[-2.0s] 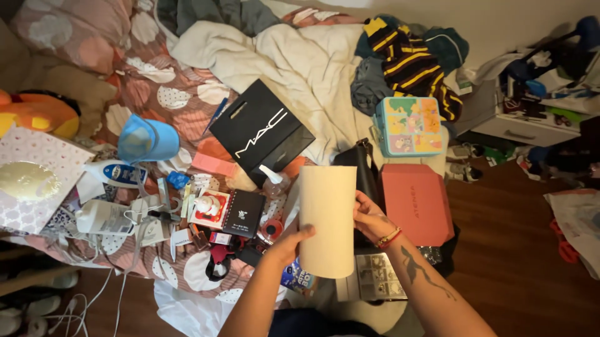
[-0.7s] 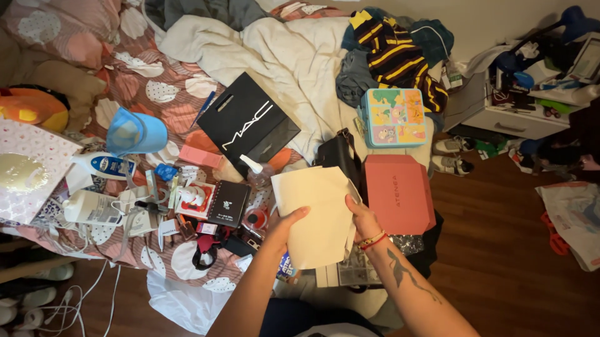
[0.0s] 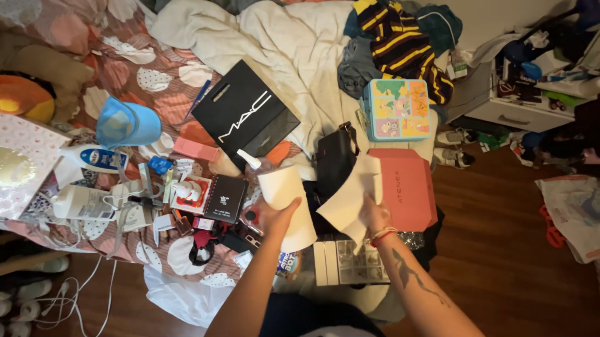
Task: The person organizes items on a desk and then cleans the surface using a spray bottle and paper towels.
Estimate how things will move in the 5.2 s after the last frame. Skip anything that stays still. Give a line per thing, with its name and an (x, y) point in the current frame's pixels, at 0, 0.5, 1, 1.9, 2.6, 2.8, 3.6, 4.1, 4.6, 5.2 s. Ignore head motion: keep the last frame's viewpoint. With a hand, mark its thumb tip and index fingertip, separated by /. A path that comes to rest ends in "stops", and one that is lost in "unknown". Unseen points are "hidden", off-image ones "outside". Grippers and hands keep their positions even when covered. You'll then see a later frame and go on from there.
paper towel roll: (286, 208) (302, 196) (288, 203) (288, 203) (288, 203) (288, 203) hidden hidden hidden hidden
paper towel sheet: (354, 201) (335, 210) (316, 213) (227, 236) hidden hidden outside outside outside outside
clear spray bottle with white nozzle: (256, 168) (256, 168) (256, 168) (275, 168) outside outside outside outside outside outside
left hand: (300, 199)/(276, 191) (315, 202)/(285, 189) (291, 205)/(306, 206) (219, 237)/(198, 233) outside outside outside outside outside outside
right hand: (363, 199)/(357, 206) (335, 204)/(345, 197) (319, 209)/(319, 202) (268, 166)/(271, 160) outside outside outside outside outside outside

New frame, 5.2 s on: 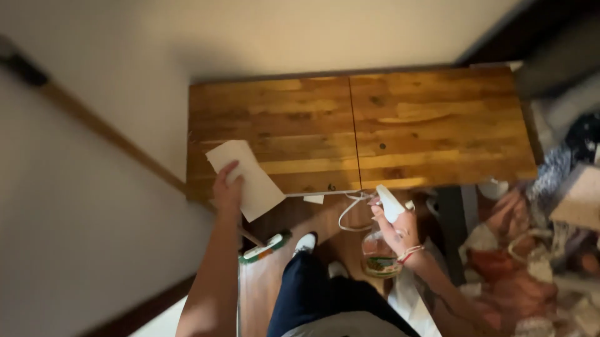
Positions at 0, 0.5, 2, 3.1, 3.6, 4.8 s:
paper towel sheet: (246, 180) (267, 165) stops
clear spray bottle with white nozzle: (382, 240) (363, 232) (301, 138) stops
small thin wire scrap: (191, 137) (191, 137) (187, 142) (352, 212) (395, 230) hidden
left hand: (240, 178)/(236, 164) (299, 185)/(300, 174) (191, 151)/(190, 146) (347, 212)/(346, 211) (393, 224)/(400, 233) (277, 198)/(278, 204)
right hand: (373, 207)/(374, 195) (360, 197)/(364, 193) (297, 121)/(296, 107) (361, 216)/(356, 215) (391, 241)/(389, 238) (345, 226)/(347, 222)

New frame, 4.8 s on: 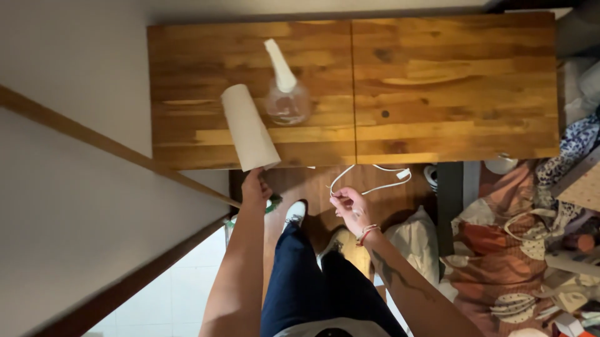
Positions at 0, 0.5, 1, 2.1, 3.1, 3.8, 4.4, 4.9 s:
white plastic bag: (411, 248) (411, 248) (411, 248) (411, 248) (411, 248) (411, 248) (411, 248) (432, 285)
left hand: (260, 167)/(261, 172) (262, 167)/(262, 171) (262, 169)/(265, 176) (259, 172)/(262, 177) (333, 232)/(331, 238) (418, 308)/(420, 309) (425, 293)/(426, 293) (425, 289)/(429, 280)
right hand: (332, 200)/(335, 196) (310, 196)/(313, 193) (302, 181)/(300, 183) (315, 177)/(313, 173) (383, 269)/(381, 269) (405, 331)/(405, 327) (448, 310)/(452, 306) (463, 312)/(467, 305)

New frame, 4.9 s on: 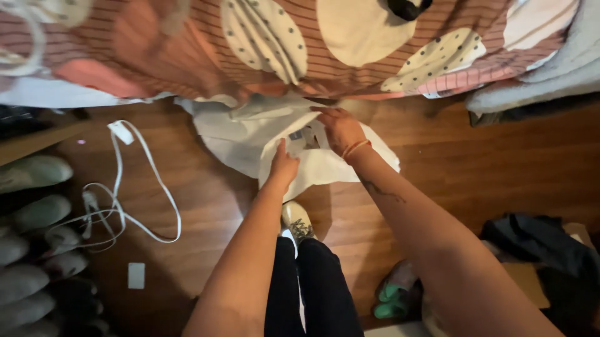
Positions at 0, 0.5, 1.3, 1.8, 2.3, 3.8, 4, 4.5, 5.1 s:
white plastic bag: (291, 145) (258, 132) stops
left hand: (298, 160)/(285, 140) (241, 329)/(238, 307) unknown
right hand: (329, 129)/(315, 119) outside unknown

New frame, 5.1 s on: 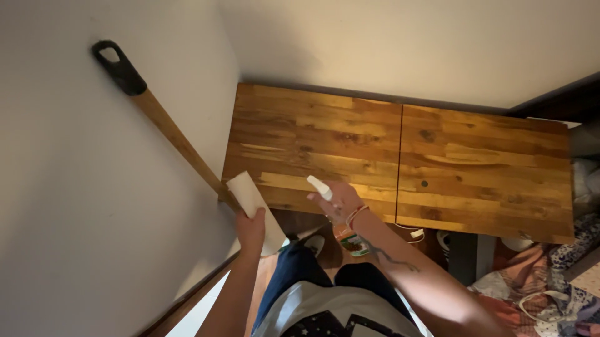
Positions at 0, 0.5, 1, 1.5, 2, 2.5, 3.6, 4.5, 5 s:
paper towel sheet: (256, 212) (266, 208) (302, 194) (308, 174) (315, 177) stops
clear spray bottle with white nozzle: (344, 225) (388, 233) (431, 281) (443, 286) (434, 284) (441, 276) outside outside (484, 311)
left hand: (261, 208)/(256, 207) (276, 206)/(269, 202) (321, 194)/(316, 190) (335, 188)/(328, 180) (402, 190)/(404, 174) (424, 183)/(431, 181) (521, 325)/(519, 321) (484, 300)/(480, 296) (413, 273)/(415, 273)
right hand: (310, 196)/(317, 189) (377, 191)/(372, 188) (444, 232)/(447, 234) (468, 242)/(465, 253) (470, 247)/(473, 248) (480, 248)/(478, 250) outside outside (508, 282)/(515, 273)

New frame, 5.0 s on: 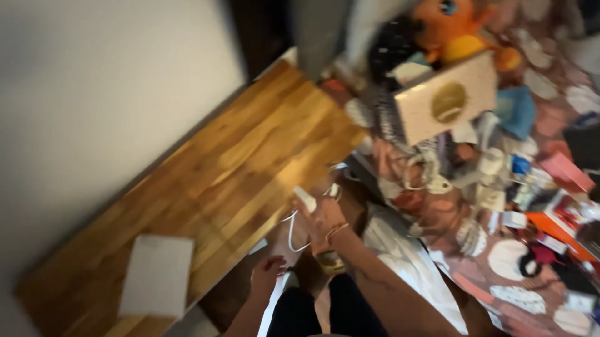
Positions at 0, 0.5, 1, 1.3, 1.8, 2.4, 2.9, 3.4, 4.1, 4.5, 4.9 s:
paper towel sheet: (157, 275) (157, 275) (157, 275) (175, 268) (156, 287) outside outside outside (197, 259) (231, 195) (311, 183)
clear spray bottle with white nozzle: (322, 239) (337, 228) (332, 260) (303, 270) (264, 301) outside (240, 308) (186, 327) (220, 293) (291, 247) (420, 234)
left hand: (277, 263)/(281, 258) (242, 296)/(245, 290) (249, 295)/(251, 290) (194, 300)/(182, 297) (148, 331)/(147, 333) outside outside outside (160, 304)/(161, 304) (225, 237)/(220, 232) (337, 207)/(331, 204)
right hand: (303, 210)/(304, 197) (322, 182)/(333, 182) (295, 230)/(303, 220) (266, 252)/(289, 252) (219, 281)/(228, 265) outside/(181, 335) (185, 301)/(208, 293) (130, 323)/(160, 313) (189, 257)/(199, 241) (282, 213)/(288, 199) (440, 206)/(443, 198)

